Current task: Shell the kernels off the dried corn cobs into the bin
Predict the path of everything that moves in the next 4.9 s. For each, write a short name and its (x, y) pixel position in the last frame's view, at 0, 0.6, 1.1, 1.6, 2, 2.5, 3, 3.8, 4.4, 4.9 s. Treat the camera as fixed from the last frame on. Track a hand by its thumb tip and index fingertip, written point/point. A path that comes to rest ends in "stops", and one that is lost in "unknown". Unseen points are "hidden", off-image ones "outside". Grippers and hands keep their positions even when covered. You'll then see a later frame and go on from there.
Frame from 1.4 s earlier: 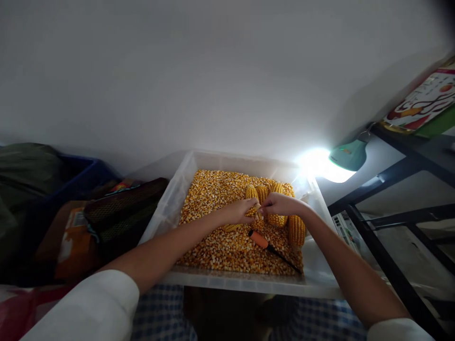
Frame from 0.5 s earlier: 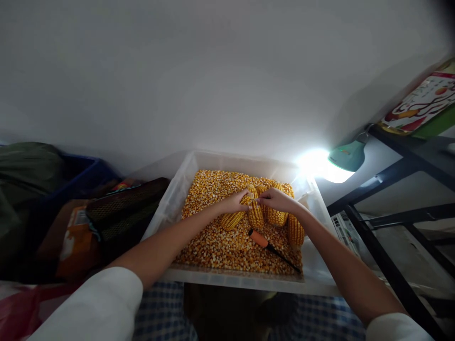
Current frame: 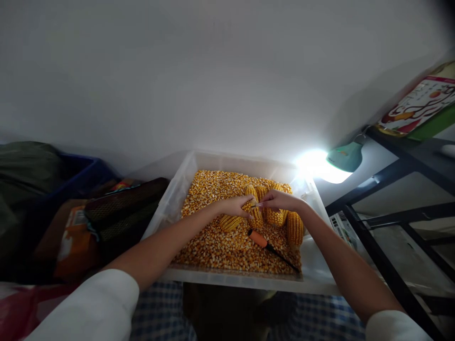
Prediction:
small metal pick: (257, 205) (256, 204) (256, 199) (256, 194) (255, 198) (249, 198) (248, 201) (253, 207) (248, 200) (253, 207)
left hand: (252, 219)/(256, 203) (249, 222)/(254, 203) (252, 210)/(250, 198) (254, 201)/(247, 189) (253, 202)/(247, 190) (249, 202)/(243, 191) (248, 205)/(242, 193) (249, 215)/(250, 204) (248, 206)/(244, 190) (250, 217)/(251, 205)
right hand: (261, 207)/(262, 213) (260, 208)/(264, 212) (260, 201)/(265, 207) (258, 196)/(264, 204) (259, 198)/(265, 205) (252, 200)/(255, 205) (251, 202)/(254, 206) (257, 208)/(260, 214) (252, 202)/(254, 205) (258, 209)/(259, 214)

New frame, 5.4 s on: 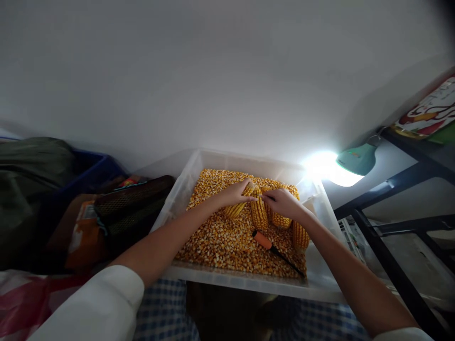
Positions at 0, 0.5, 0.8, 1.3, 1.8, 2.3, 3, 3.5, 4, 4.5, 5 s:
dried yellow corn cob: (238, 204) (242, 204) (243, 208) (247, 210) (241, 205) (243, 206) (242, 207) (241, 207) (244, 207) (248, 204) (254, 204)
small metal pick: (262, 194) (260, 194) (261, 198) (265, 207) (264, 188) (263, 190) (260, 195) (258, 195) (258, 199) (262, 199) (265, 204)
left hand: (256, 200)/(253, 188) (258, 200)/(254, 188) (259, 209)/(257, 195) (260, 221)/(262, 207) (256, 191)/(251, 192) (260, 204)/(254, 191) (258, 203)/(253, 186) (257, 203)/(254, 188) (256, 204)/(256, 192) (256, 207)/(258, 195) (258, 214)/(264, 205)
right hand: (263, 197)/(267, 206) (262, 196)/(264, 205) (263, 200)/(269, 209) (268, 211)/(279, 214) (269, 191)/(270, 198) (268, 192)/(268, 199) (262, 197)/(267, 205) (262, 197)/(265, 206) (262, 199)/(263, 206) (265, 201)/(267, 209) (268, 209)/(273, 215)

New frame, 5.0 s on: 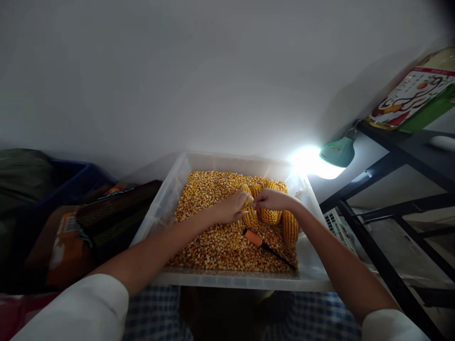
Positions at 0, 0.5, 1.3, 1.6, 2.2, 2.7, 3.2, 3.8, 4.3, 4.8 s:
dried yellow corn cob: (242, 204) (235, 201) (232, 203) (232, 204) (231, 208) (237, 203) (231, 202) stops
small metal pick: (252, 203) (248, 192) (244, 195) (245, 195) (243, 200) (248, 203) (248, 190) (245, 195) (245, 194) (242, 198)
left hand: (245, 213)/(251, 204) (245, 199)/(242, 183) (243, 200)/(239, 183) (243, 200)/(240, 183) (243, 203)/(242, 189) (243, 209)/(248, 198) (243, 198)/(240, 183) (242, 196)/(237, 185) (238, 189)/(237, 187) (236, 184)/(239, 186)
right hand: (255, 207)/(260, 213) (251, 195)/(253, 203) (248, 196)/(253, 204) (248, 196)/(252, 204) (247, 199)/(249, 207) (251, 204)/(260, 210) (251, 194)/(253, 201) (248, 197)/(252, 204) (248, 195)/(255, 203) (245, 198)/(247, 205)

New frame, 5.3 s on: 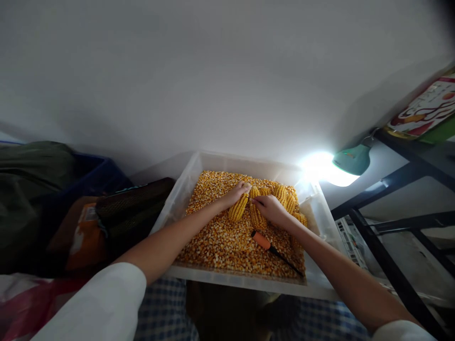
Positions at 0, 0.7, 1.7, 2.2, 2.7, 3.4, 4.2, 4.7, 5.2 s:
small metal pick: (251, 201) (258, 208) (250, 202) (249, 203) (248, 203) (251, 207) stops
left hand: (249, 187)/(248, 190) (258, 195)/(259, 200) (248, 186)/(246, 190) (248, 186)/(245, 189) (249, 188)/(247, 190) (254, 192)/(250, 195) (254, 191)/(253, 196) (251, 204)/(247, 187) (250, 199)/(246, 188)
right hand: (254, 201)/(253, 207) (261, 208)/(268, 214) (253, 203)/(254, 209) (253, 204)/(255, 210) (252, 204)/(254, 212) (253, 208)/(257, 216) stops

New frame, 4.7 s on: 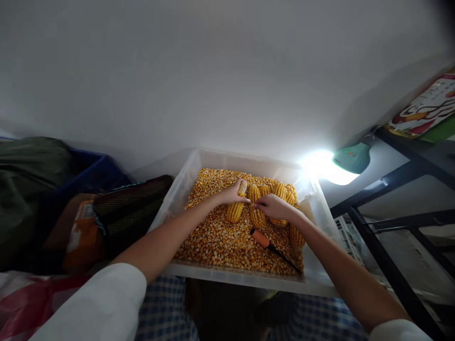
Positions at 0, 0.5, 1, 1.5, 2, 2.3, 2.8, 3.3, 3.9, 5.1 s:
left hand: (251, 202)/(246, 185) (249, 197)/(245, 186) (250, 197)/(247, 188) (249, 190)/(247, 187) (249, 188)/(247, 187) (249, 187)/(247, 187) (248, 187)/(246, 187) (247, 188)/(245, 187) (248, 188)/(245, 187) (249, 198)/(246, 186)

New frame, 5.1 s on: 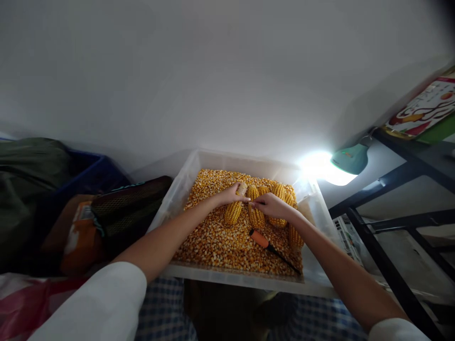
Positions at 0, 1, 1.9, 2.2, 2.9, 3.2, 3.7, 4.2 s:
left hand: (248, 199)/(245, 187) (245, 200)/(248, 190) (247, 194)/(246, 189) (246, 193)/(245, 190) (251, 198)/(248, 193) (249, 198)/(249, 193) (246, 187)/(242, 183) (248, 190)/(245, 188)

